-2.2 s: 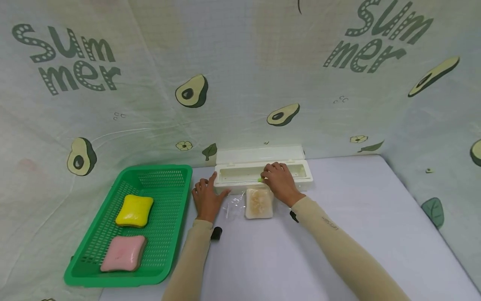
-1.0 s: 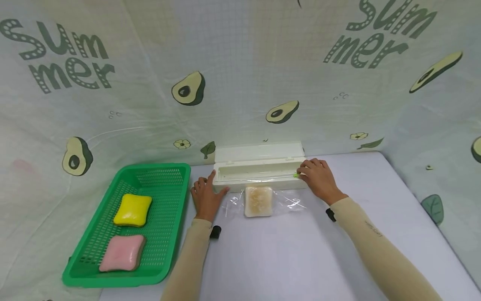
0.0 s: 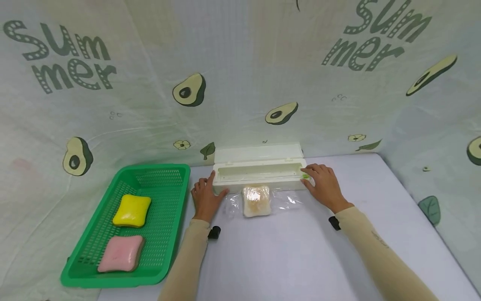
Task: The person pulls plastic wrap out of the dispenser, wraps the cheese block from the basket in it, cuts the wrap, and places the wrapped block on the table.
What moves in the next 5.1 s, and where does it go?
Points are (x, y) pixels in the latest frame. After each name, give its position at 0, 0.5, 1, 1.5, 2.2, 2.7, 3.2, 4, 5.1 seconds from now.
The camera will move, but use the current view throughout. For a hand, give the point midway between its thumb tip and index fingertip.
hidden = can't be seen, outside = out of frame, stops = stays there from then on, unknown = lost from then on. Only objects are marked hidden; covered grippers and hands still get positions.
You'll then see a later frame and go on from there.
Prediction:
white square cheese block: (257, 201) (257, 201) (257, 201) (258, 207) (257, 217) (257, 218) stops
clear plastic wrap sheet: (262, 201) (262, 201) (261, 201) (259, 207) (260, 216) (258, 218) (261, 225) (261, 236) (254, 217)
left hand: (221, 181) (230, 190) (230, 194) (225, 202) (225, 202) (249, 209) (256, 211) (250, 227) (252, 241)
right hand: (305, 178) (294, 183) (296, 185) (297, 198) (299, 200) (268, 209) (271, 222) (276, 240) (272, 231)

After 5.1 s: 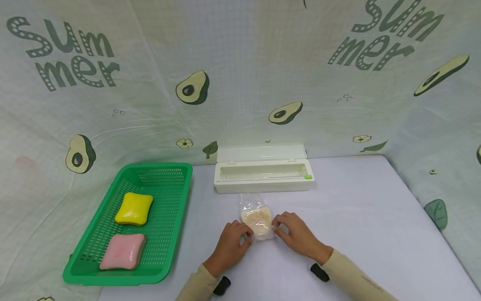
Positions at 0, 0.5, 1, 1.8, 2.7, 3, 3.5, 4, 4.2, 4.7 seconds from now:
white square cheese block: (257, 222) (257, 223) (256, 223) (256, 221) (263, 230) stops
clear plastic wrap sheet: (256, 218) (255, 219) (254, 218) (255, 216) (263, 225) (263, 226) (262, 225) (263, 226) (263, 227) (264, 230)
left hand: (254, 242) (251, 232) (249, 231) (255, 236) (257, 230) (255, 225) (249, 217) (251, 217) (251, 217) (257, 223)
right hand: (274, 232) (276, 223) (263, 235) (267, 231) (272, 232) (273, 222) (275, 213) (272, 216) (271, 219) (271, 220)

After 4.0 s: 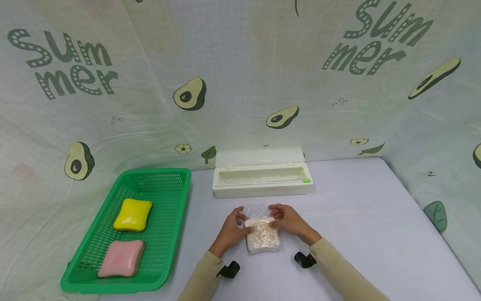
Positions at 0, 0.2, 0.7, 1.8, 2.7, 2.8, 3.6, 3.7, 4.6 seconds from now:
white square cheese block: (262, 234) (262, 235) (263, 235) (264, 237) (268, 236) (270, 235) (273, 233) stops
clear plastic wrap sheet: (262, 230) (261, 231) (263, 234) (264, 237) (268, 236) (270, 235) (273, 233) stops
left hand: (249, 221) (250, 221) (256, 227) (258, 245) (261, 240) (262, 238) (260, 229) (260, 230) (267, 235)
right hand: (271, 220) (270, 223) (270, 224) (275, 237) (280, 233) (280, 230) (276, 218) (276, 218) (284, 235)

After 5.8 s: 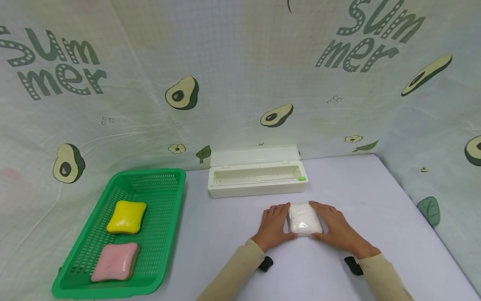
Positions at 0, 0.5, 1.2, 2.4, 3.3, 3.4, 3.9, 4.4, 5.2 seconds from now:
white square cheese block: (304, 219) (323, 214) (337, 211) (340, 216) stops
clear plastic wrap sheet: (304, 219) (323, 214) (337, 211) (340, 216) stops
left hand: (296, 222) (315, 216) (330, 212) (282, 207) (232, 184) (232, 185) (231, 185) (229, 183) (223, 185)
right hand: (314, 222) (332, 217) (348, 214) (320, 200) (287, 182) (286, 182) (286, 183) (287, 180) (293, 181)

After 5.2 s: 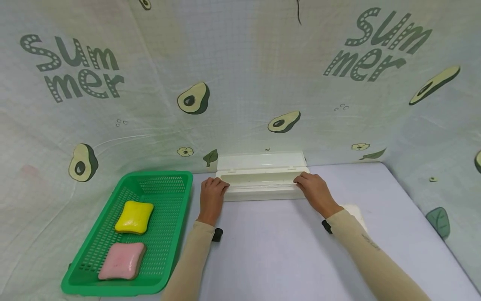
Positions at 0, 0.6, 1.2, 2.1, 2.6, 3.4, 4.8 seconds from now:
left hand: (229, 189) (225, 186) (224, 188) (222, 187) (221, 186) (220, 184) (214, 178)
right hand: (299, 186) (303, 182) (306, 186) (309, 186) (312, 185) (317, 183) (326, 178)

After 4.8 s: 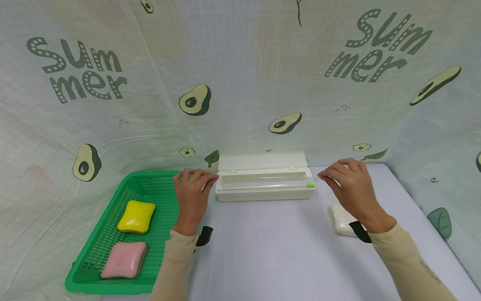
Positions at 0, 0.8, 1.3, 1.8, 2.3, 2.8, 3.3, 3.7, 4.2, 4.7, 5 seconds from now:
clear plastic wrap sheet: (267, 179) (267, 176) (267, 175) (268, 174) (268, 172) (268, 171) (268, 168) (269, 166) (271, 171) (272, 206) (271, 233)
left hand: (216, 178) (212, 174) (209, 170) (208, 169) (206, 165) (203, 160) (200, 155) unknown
right hand: (327, 178) (330, 173) (333, 169) (337, 169) (339, 163) (343, 156) (347, 150) (351, 150) (355, 154) (363, 231) (341, 278)

